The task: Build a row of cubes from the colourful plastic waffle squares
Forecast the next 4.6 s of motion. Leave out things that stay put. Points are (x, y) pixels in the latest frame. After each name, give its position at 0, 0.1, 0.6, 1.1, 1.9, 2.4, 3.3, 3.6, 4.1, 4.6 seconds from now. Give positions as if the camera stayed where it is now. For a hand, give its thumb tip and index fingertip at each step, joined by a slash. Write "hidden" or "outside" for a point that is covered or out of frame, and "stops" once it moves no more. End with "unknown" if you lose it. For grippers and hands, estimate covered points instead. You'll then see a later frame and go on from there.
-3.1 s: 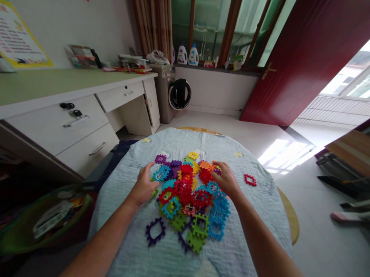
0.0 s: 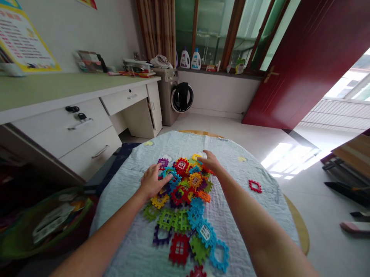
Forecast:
pile of colourful plastic waffle squares: (185, 204) (185, 204) (186, 218) (180, 212) (175, 217) (182, 216) (186, 217) (187, 217) (186, 225) (186, 228)
left hand: (169, 174)/(162, 164) (172, 167)/(165, 161) (187, 175)/(184, 167) outside (170, 264)/(168, 222) (166, 236)/(158, 196) (172, 183)/(172, 177) (186, 167)/(183, 165) (203, 179)/(199, 175) (184, 193)/(184, 176)
right hand: (198, 158)/(201, 152) (194, 160)/(197, 152) (200, 176)/(199, 171) (196, 212)/(196, 181) (173, 194)/(175, 173) (220, 201)/(214, 182) (207, 175)/(205, 171) (218, 190)/(213, 186) (237, 186)/(234, 184) (242, 191)/(241, 184)

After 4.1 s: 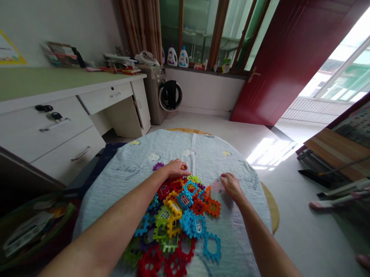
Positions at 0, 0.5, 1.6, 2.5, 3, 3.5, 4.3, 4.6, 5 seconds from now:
left hand: (189, 174)/(186, 171) (171, 188)/(171, 172) (144, 195)/(143, 188) (144, 194)/(143, 183) (149, 193)/(153, 186) (165, 187)/(165, 176) (144, 190)/(144, 185) (142, 192)/(143, 188) (141, 193)/(144, 190)
right hand: (221, 178)/(219, 177) (224, 182)/(224, 176) (228, 183)/(232, 176) (229, 183)/(233, 176) (229, 183)/(233, 176) (229, 183)/(232, 176) (215, 193)/(217, 177) (188, 237)/(184, 201) (203, 195)/(198, 193)

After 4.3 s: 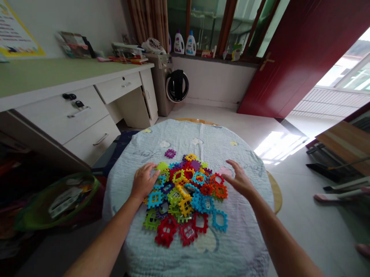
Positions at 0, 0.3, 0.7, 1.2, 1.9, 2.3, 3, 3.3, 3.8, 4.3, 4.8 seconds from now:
right hand: (222, 176)/(225, 162) (198, 209)/(195, 181) (212, 177)/(207, 175) (193, 159)/(193, 153) (208, 164)/(210, 156) (177, 174)/(174, 170) (192, 166)/(192, 163) (180, 156)/(179, 155) (173, 156)/(175, 160) (199, 151)/(195, 148) (216, 178)/(216, 169)

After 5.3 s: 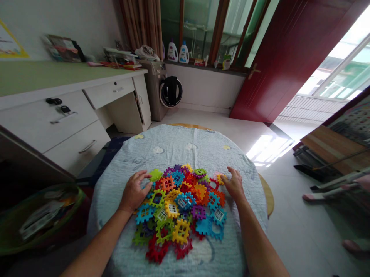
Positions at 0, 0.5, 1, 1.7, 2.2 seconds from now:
yellow waffle square: (221, 178) (222, 179) (223, 178) (205, 180) (214, 173)
left hand: (150, 182)/(150, 178) (143, 175)/(148, 175) (147, 180)/(149, 178) stops
right hand: (221, 176)/(225, 168) (220, 180)/(224, 173) (227, 183)/(222, 173) (211, 179)/(211, 180) (217, 177)/(214, 173)

